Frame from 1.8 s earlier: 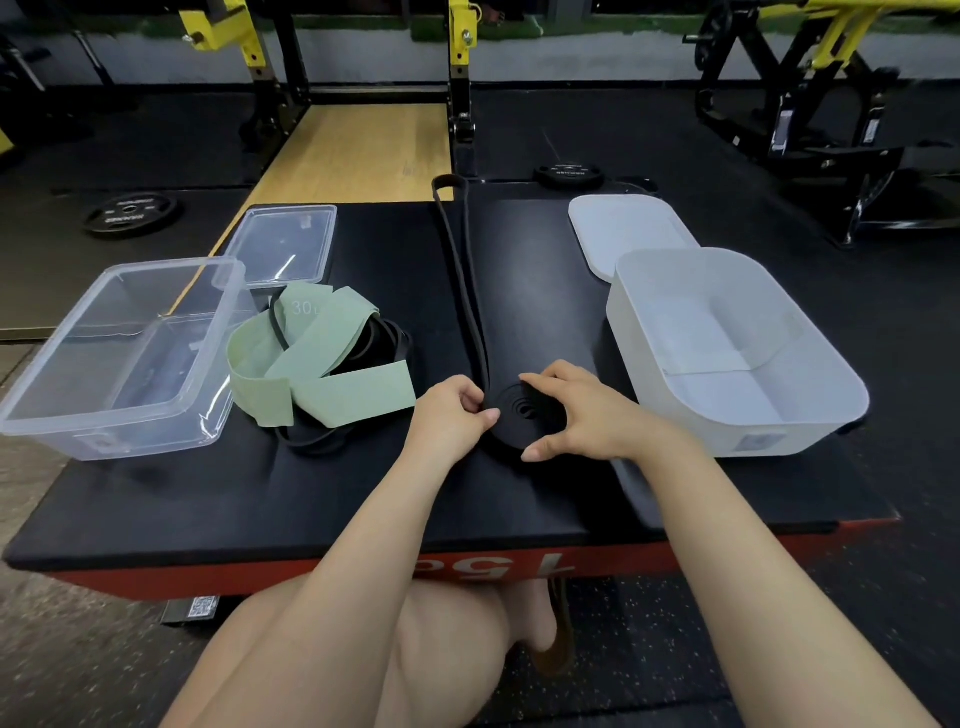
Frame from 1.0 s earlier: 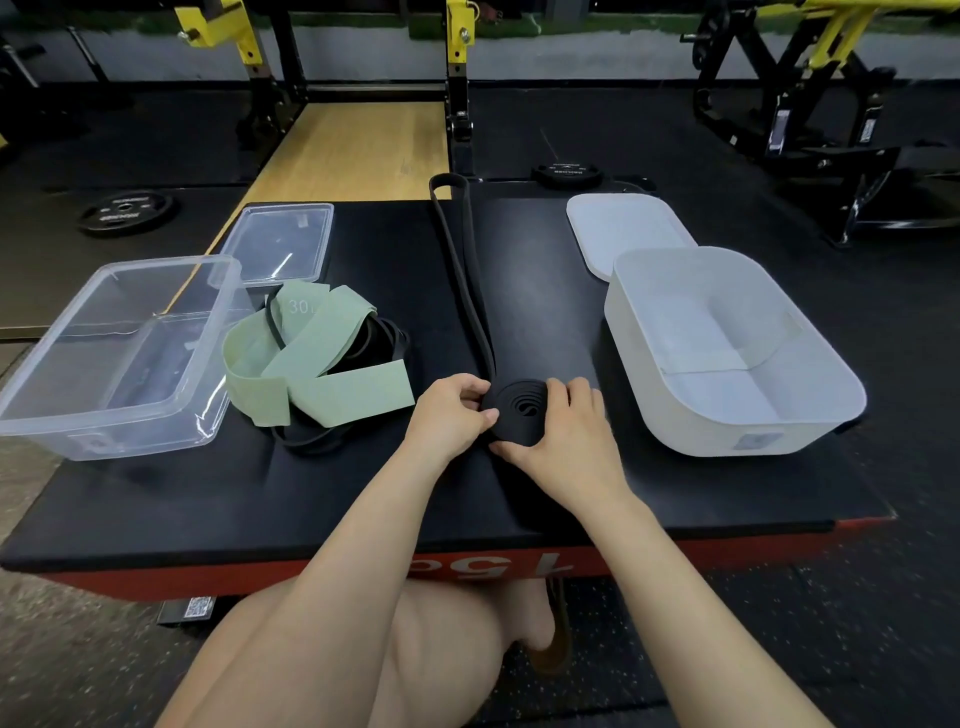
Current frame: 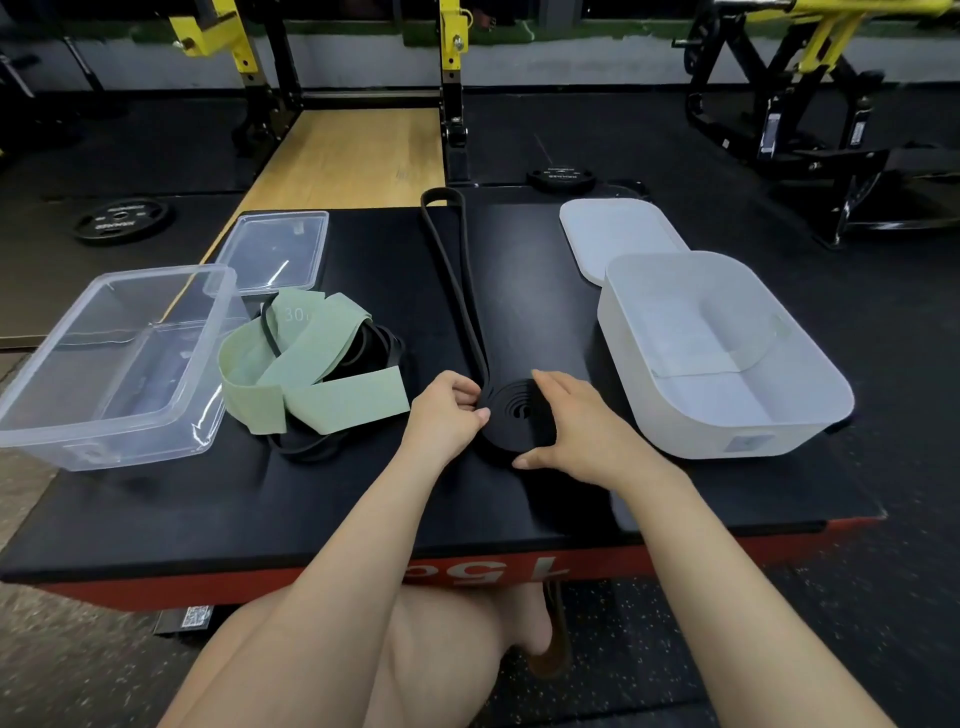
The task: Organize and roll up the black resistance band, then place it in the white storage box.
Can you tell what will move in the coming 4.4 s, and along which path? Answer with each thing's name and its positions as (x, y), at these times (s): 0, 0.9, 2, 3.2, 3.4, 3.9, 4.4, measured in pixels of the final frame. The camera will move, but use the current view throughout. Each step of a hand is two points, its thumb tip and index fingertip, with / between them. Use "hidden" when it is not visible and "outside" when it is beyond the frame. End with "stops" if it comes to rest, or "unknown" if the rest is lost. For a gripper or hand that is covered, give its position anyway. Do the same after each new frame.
right hand: (509, 460)/(533, 360) (503, 457)/(520, 365) (468, 434)/(534, 382) (496, 463)/(513, 364) (496, 458)/(542, 363) (476, 432)/(530, 380) (494, 450)/(514, 363)

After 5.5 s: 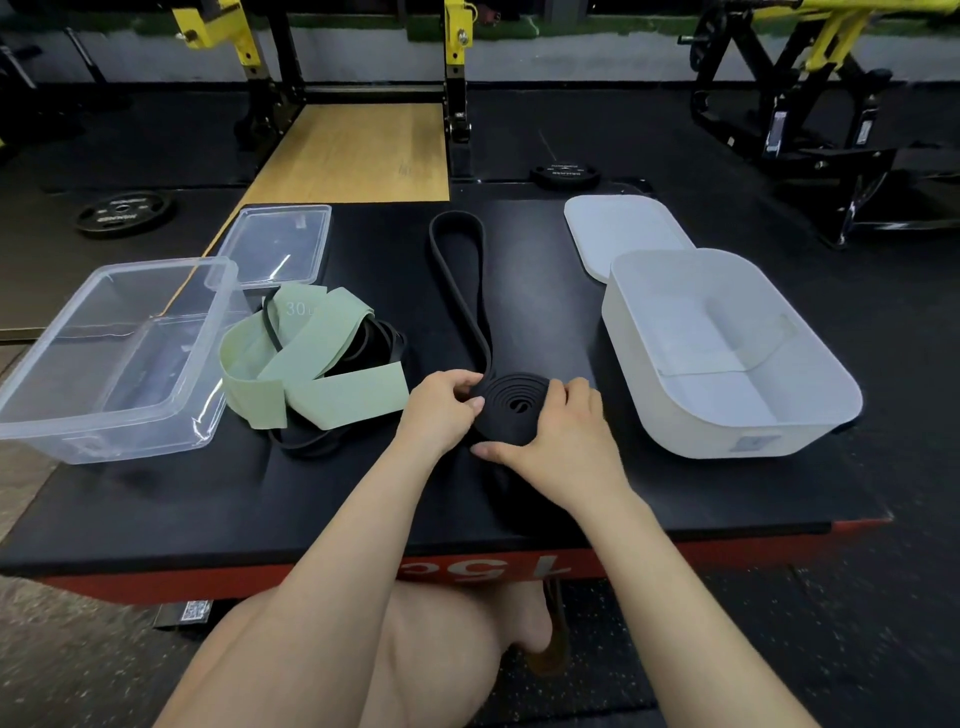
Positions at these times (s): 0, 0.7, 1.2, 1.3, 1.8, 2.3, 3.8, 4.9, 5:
left hand: (480, 399)/(482, 373) (484, 410)/(475, 370) (487, 402)/(472, 385) (483, 399)/(467, 385) (483, 403)/(466, 388) (481, 402)/(470, 369) (479, 402)/(456, 371) (471, 403)/(470, 363) (470, 402)/(471, 362)
right hand: (474, 443)/(542, 389) (484, 444)/(524, 355) (502, 456)/(511, 357) (506, 454)/(508, 356) (506, 455)/(550, 379) (468, 431)/(539, 357) (462, 429)/(525, 370) (494, 447)/(502, 351) (493, 449)/(510, 349)

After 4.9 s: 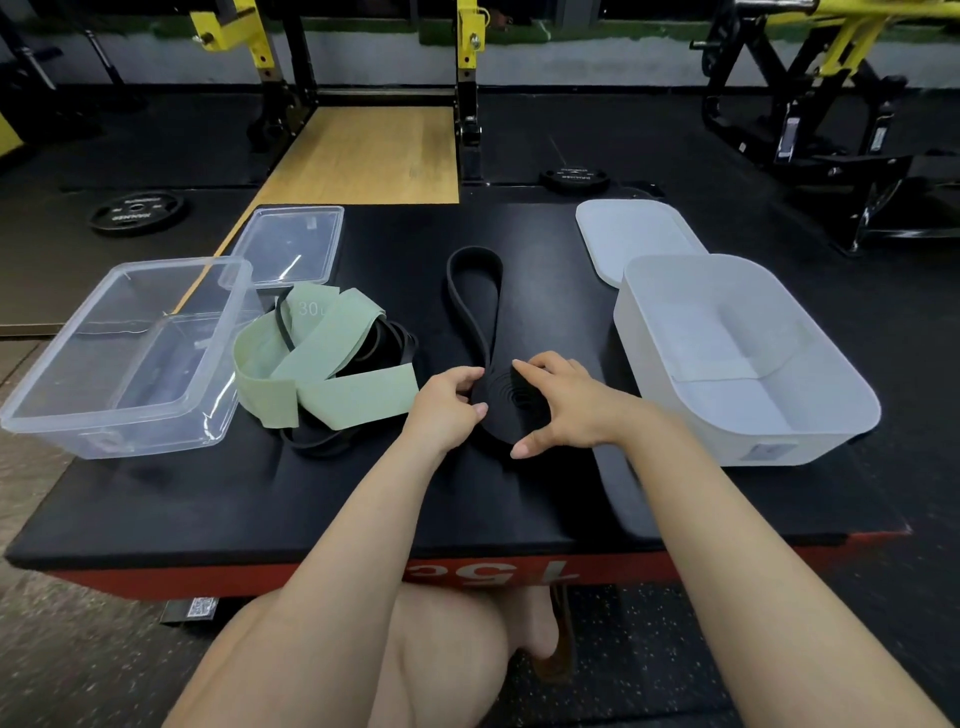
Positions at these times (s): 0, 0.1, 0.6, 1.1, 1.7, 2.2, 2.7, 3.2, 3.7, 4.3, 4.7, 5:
left hand: (481, 406)/(481, 366) (480, 405)/(482, 365) (480, 405)/(481, 367) (489, 409)/(471, 373) (485, 409)/(474, 390) (482, 411)/(468, 389) (482, 414)/(478, 377) (479, 402)/(475, 381) (483, 408)/(464, 386) (479, 407)/(473, 382) (481, 406)/(468, 375) (481, 401)/(471, 385)
right hand: (505, 451)/(513, 354) (503, 452)/(522, 352) (472, 437)/(552, 366) (492, 445)/(533, 354) (520, 460)/(520, 360) (485, 446)/(530, 351) (478, 436)/(547, 370) (502, 457)/(531, 354) (507, 459)/(525, 352) (479, 443)/(531, 359) (482, 445)/(521, 359) (498, 458)/(509, 361)

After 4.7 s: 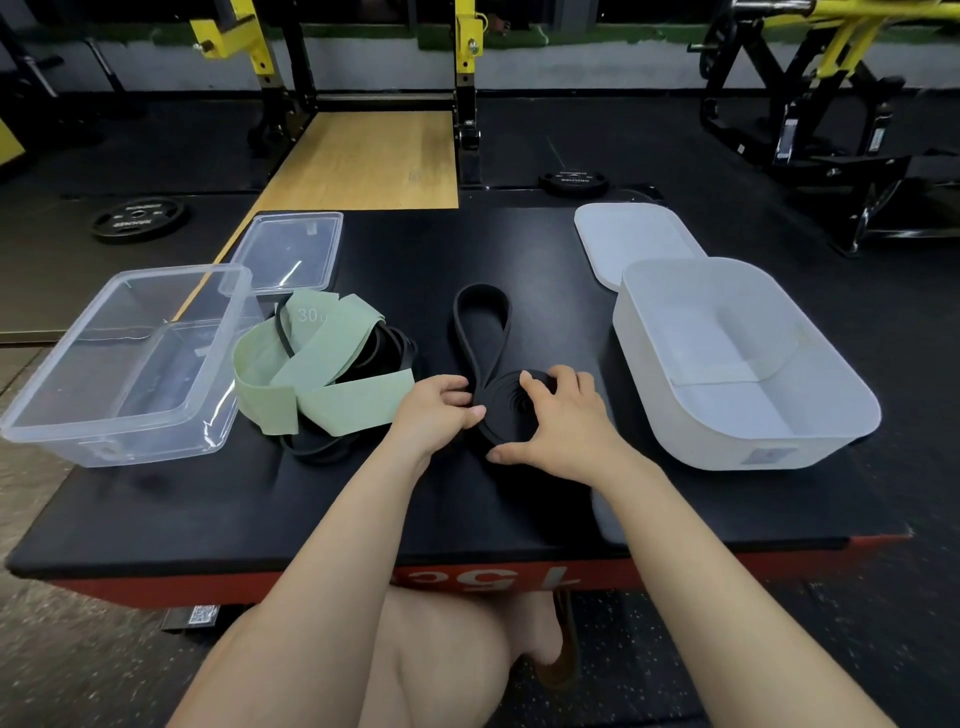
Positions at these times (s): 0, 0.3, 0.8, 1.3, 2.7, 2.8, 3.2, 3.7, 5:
left hand: (481, 411)/(468, 380) (480, 407)/(471, 391) (479, 407)/(470, 395) (478, 412)/(474, 376) (473, 407)/(463, 387) (473, 408)/(463, 382) (472, 408)/(472, 383) (481, 400)/(473, 380) (469, 391)/(475, 393)
right hand: (482, 451)/(521, 364) (498, 464)/(508, 366) (484, 433)/(509, 368) (486, 430)/(546, 358) (498, 461)/(534, 360) (494, 459)/(539, 365) (476, 441)/(534, 359) (500, 463)/(517, 361) (490, 454)/(527, 360)

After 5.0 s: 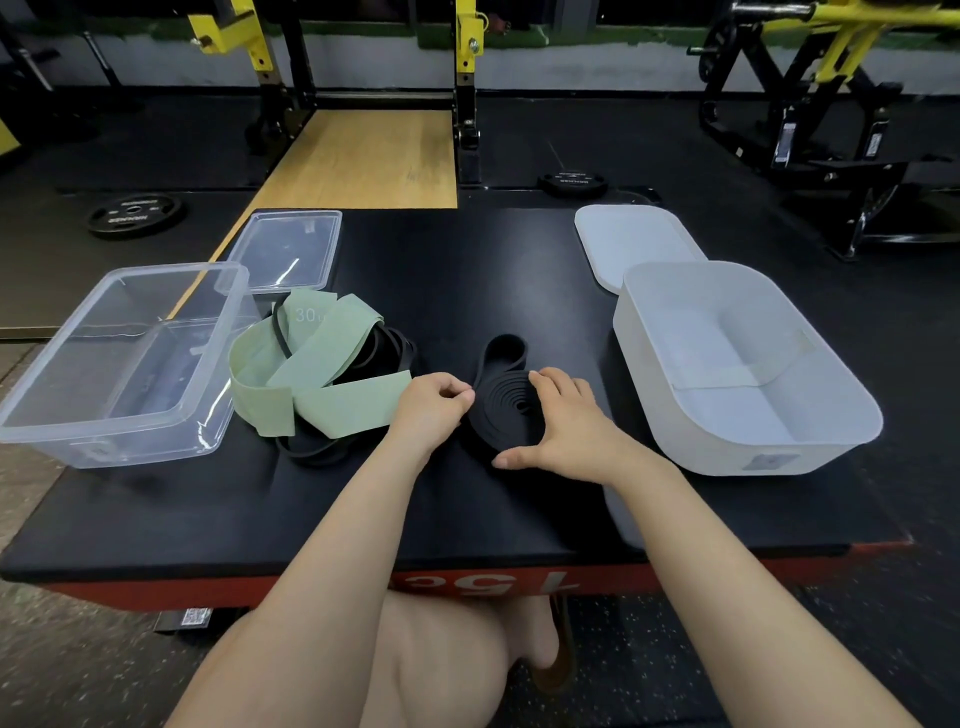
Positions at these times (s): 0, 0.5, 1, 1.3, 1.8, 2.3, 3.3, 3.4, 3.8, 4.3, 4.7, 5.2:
black resistance band: (506, 405) (508, 406) (512, 406) (511, 404) (513, 407) (509, 404) (510, 406) (510, 405) (521, 412) (527, 380) (652, 296) (697, 319)
left hand: (469, 393)/(475, 395) (468, 401)/(471, 371) (464, 402)/(481, 375) (465, 402)/(478, 376) (490, 408)/(467, 397) (485, 405)/(464, 384) (491, 420)/(485, 370) (487, 421)/(489, 373) (483, 423)/(495, 376) (511, 349)/(520, 321) (637, 266)/(651, 245) (689, 291)/(697, 302)
right hand: (489, 457)/(527, 362) (504, 464)/(520, 366) (472, 452)/(554, 376) (476, 438)/(548, 371) (496, 459)/(531, 365) (487, 420)/(544, 364) (500, 435)/(523, 362) (501, 441)/(524, 361) (524, 472)/(541, 359) (514, 433)/(544, 329) (633, 344)/(660, 258) (685, 349)/(708, 302)

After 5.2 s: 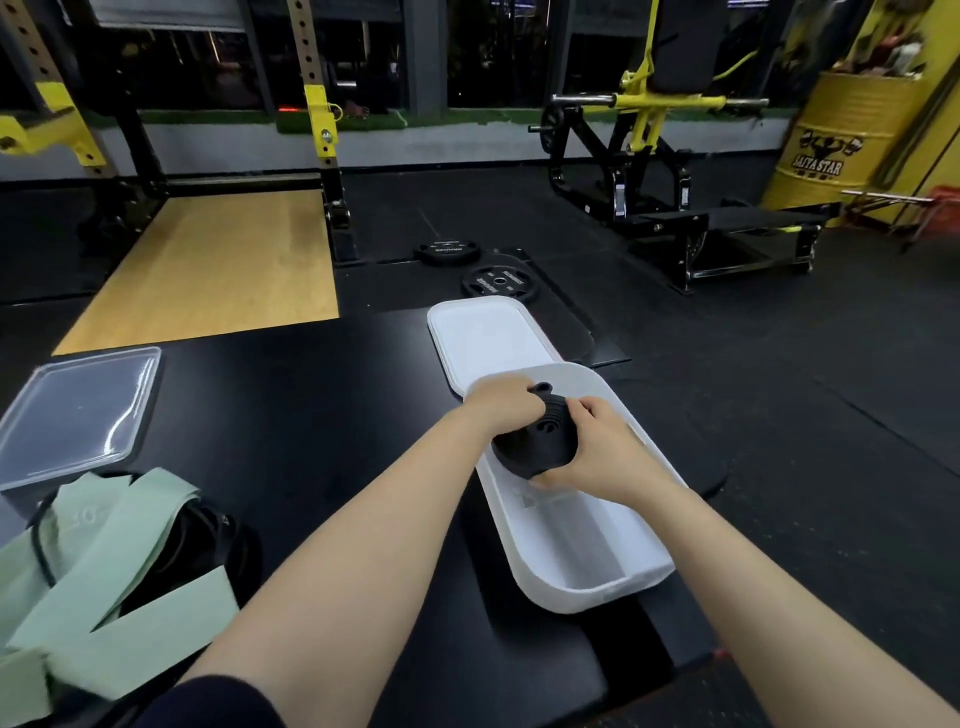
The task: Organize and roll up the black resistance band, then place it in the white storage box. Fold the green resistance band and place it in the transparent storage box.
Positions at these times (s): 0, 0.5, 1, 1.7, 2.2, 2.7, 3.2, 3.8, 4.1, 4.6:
green resistance band: (138, 638) (138, 638) (138, 638) (138, 638) (180, 625) (137, 599) (95, 517) (264, 570) (272, 552) (310, 548)
left hand: (526, 409)/(538, 413) (532, 422)/(534, 421) (525, 436)/(527, 435) (368, 480)/(384, 435) (163, 616)/(177, 575) (146, 565)/(173, 547) (104, 433)/(107, 428) (221, 444)/(248, 435) (268, 444)/(281, 436) (281, 467)/(290, 441)
right hand: (531, 473)/(546, 416) (528, 487)/(547, 427) (522, 488)/(553, 419) (428, 432)/(436, 387) (218, 609)/(255, 557) (192, 541)/(172, 556) (144, 421)/(132, 405) (260, 424)/(267, 417) (308, 442)/(314, 432) (322, 448)/(320, 440)

